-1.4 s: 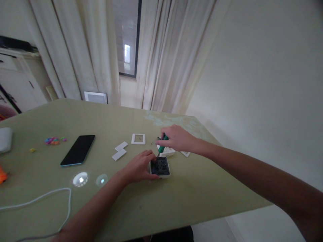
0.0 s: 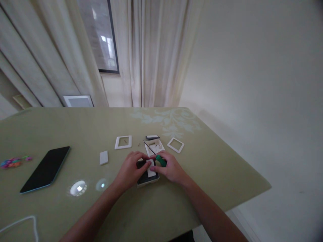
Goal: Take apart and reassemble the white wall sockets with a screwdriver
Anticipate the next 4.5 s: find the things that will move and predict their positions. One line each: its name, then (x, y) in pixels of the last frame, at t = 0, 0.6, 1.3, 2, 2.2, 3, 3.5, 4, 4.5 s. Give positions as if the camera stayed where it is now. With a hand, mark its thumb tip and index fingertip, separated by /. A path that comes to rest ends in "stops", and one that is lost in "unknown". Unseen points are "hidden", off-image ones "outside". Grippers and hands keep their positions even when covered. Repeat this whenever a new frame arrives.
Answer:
white switch rocker: (104, 157) (104, 157) (104, 157) (103, 157) (105, 161) (142, 168) (144, 170) stops
left hand: (150, 161)/(149, 161) (150, 172)/(153, 162) (150, 172)/(152, 163) (110, 158)/(111, 149) (110, 165)/(112, 156) (144, 162)/(144, 159) (145, 168)/(146, 162) (147, 175)/(148, 164) (147, 175)/(149, 164)
right hand: (150, 169)/(151, 158) (151, 177)/(151, 161) (151, 176)/(152, 164) (151, 175)/(151, 161) (151, 175)/(151, 160) (153, 162)/(152, 157) (151, 167)/(151, 158) (150, 179)/(149, 159) (151, 174)/(150, 160)

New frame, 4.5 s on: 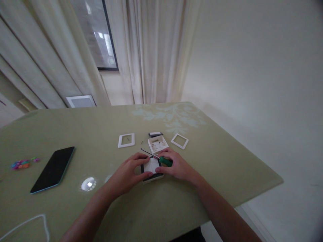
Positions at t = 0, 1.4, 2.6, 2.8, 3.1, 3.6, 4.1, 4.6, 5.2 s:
green-handled screwdriver: (161, 160) (160, 160) (161, 159) (161, 160) (160, 159) (166, 149) (163, 154) (164, 154) (181, 140)
white square cover frame: (126, 140) (126, 140) (126, 140) (126, 140) (126, 140) (137, 151) (153, 168) (153, 166) (130, 154)
left hand: (151, 172)/(153, 162) (149, 169)/(151, 162) (145, 172)/(149, 166) (145, 171)/(149, 162) (141, 158)/(142, 152) unknown
right hand: (155, 172)/(154, 157) (153, 173)/(154, 156) (156, 174)/(154, 157) (156, 174)/(154, 157) (155, 173)/(154, 154) (160, 153)/(160, 151) (156, 162)/(156, 153) (156, 159)/(157, 153) (176, 143)/(176, 142)

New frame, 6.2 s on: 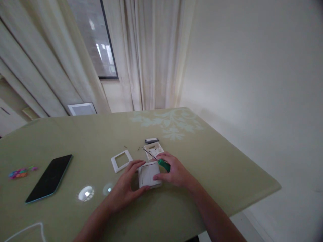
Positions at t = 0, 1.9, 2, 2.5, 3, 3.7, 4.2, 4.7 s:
green-handled screwdriver: (161, 162) (161, 155) (162, 155) (169, 154) (170, 149) (181, 147) (187, 147) (187, 147)
wall switch unit in white box: (150, 176) (102, 156) (102, 155) (99, 157) stops
white switch rocker: (153, 173) (104, 151) (104, 150) (101, 152) stops
white switch rocker: (146, 175) (98, 155) (98, 154) (95, 156) stops
white square cover frame: (122, 161) (122, 161) (122, 161) (146, 181) (152, 171) (152, 171) (146, 168) (151, 146)
white square cover frame: (150, 175) (101, 154) (102, 153) (98, 155) stops
white socket back box: (154, 151) (154, 151) (154, 151) (160, 153) (160, 154) (165, 163) stops
black and white socket plate: (152, 141) (152, 141) (152, 141) (152, 141) (152, 140) (172, 147) (176, 143) (175, 142)
left hand: (146, 185)/(146, 164) (101, 158)/(92, 151) (105, 155)/(95, 146) (142, 188)/(139, 187) (149, 143)/(153, 137) (164, 151)/(169, 141) (150, 176)/(150, 156) (148, 153)/(153, 150)
right hand: (153, 180)/(152, 160) (158, 158)/(157, 152) (158, 158)/(158, 154) (165, 157)/(167, 158) (167, 151)/(167, 149) (173, 141)/(173, 149) (179, 140)/(179, 145) (179, 140)/(180, 144)

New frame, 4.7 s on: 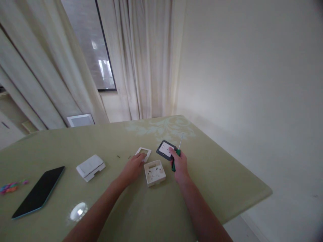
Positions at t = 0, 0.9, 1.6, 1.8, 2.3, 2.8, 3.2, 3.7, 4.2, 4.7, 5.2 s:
green-handled screwdriver: (178, 154) (164, 158) (156, 164) (156, 164) (154, 166) (157, 165) (157, 167) (158, 163) (155, 164) (149, 152) (151, 154)
white socket back box: (155, 173) (140, 182) (133, 185) (134, 179) (138, 178) (142, 182) stops
black and white socket plate: (167, 150) (151, 163) (143, 181) (144, 184) (142, 188) (141, 179) stops
small metal screw: (129, 157) (129, 157) (129, 157) (129, 157) (129, 157) (129, 157) (129, 157) (129, 159) (131, 166) (135, 176) (136, 181)
left hand: (141, 162)/(146, 159) (137, 193)/(139, 166) (141, 194)/(141, 168) (144, 204)/(141, 167) (140, 205)/(142, 172) (142, 192)/(139, 170) (139, 190)/(139, 170) (128, 161)/(131, 159) (123, 167)/(128, 167) (132, 175)/(134, 174) (132, 177)/(135, 178)
right hand: (170, 147)/(172, 152) (156, 158)/(158, 157) (146, 169)/(149, 164) (144, 172)/(149, 164) (142, 173)/(148, 167) (149, 171)/(150, 167) (149, 172)/(151, 168) (150, 165)/(152, 164) (150, 166)/(150, 166) (150, 154)/(146, 149) (151, 155)/(149, 151)

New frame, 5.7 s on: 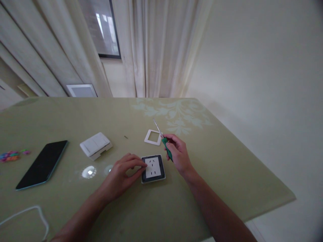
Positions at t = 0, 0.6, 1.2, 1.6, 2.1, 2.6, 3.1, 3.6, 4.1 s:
green-handled screwdriver: (165, 141) (164, 142) (163, 142) (160, 142) (163, 143) (156, 144) (156, 146) (155, 146) (165, 139)
left hand: (144, 167)/(148, 167) (146, 168)/(146, 168) (146, 169)/(147, 169) (148, 179)/(147, 155) (149, 180)/(151, 157) (146, 177)/(147, 168) (147, 180)/(148, 158) (147, 185)/(149, 158) (147, 185)/(149, 159)
right hand: (166, 143)/(161, 137) (164, 144)/(161, 138) (164, 144)/(160, 138) (162, 143)/(166, 137) (158, 130)/(162, 126) (152, 135)/(155, 133) (150, 137)/(152, 135) (149, 137)/(152, 135) (157, 131)/(158, 127)

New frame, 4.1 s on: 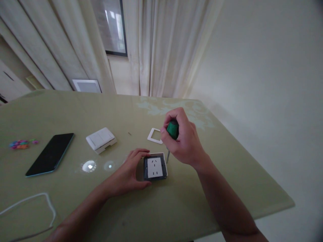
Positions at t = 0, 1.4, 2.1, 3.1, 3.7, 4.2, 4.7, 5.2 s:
green-handled screwdriver: (171, 137) (162, 153) (212, 164) (156, 161) (155, 160) (157, 157) (153, 160) (184, 152)
white socket back box: (155, 167) (153, 174) (153, 174) (154, 172) stops
black and white socket plate: (155, 167) (155, 157) (156, 158) (155, 168) (155, 167) (155, 167) (155, 168) (153, 169)
left hand: (149, 181)/(152, 156) (146, 159)/(144, 144) (147, 156)/(148, 151) (150, 166)/(151, 161) (149, 176)/(149, 158) (149, 179)/(151, 158) (149, 178)/(150, 161) (150, 178)/(151, 161)
right hand: (164, 129)/(165, 125) (156, 175)/(151, 149) (159, 172)/(155, 151) (151, 163)/(150, 162) (150, 159)/(149, 161) (152, 157)/(152, 159) (150, 160)/(150, 163) (149, 163)/(148, 165)

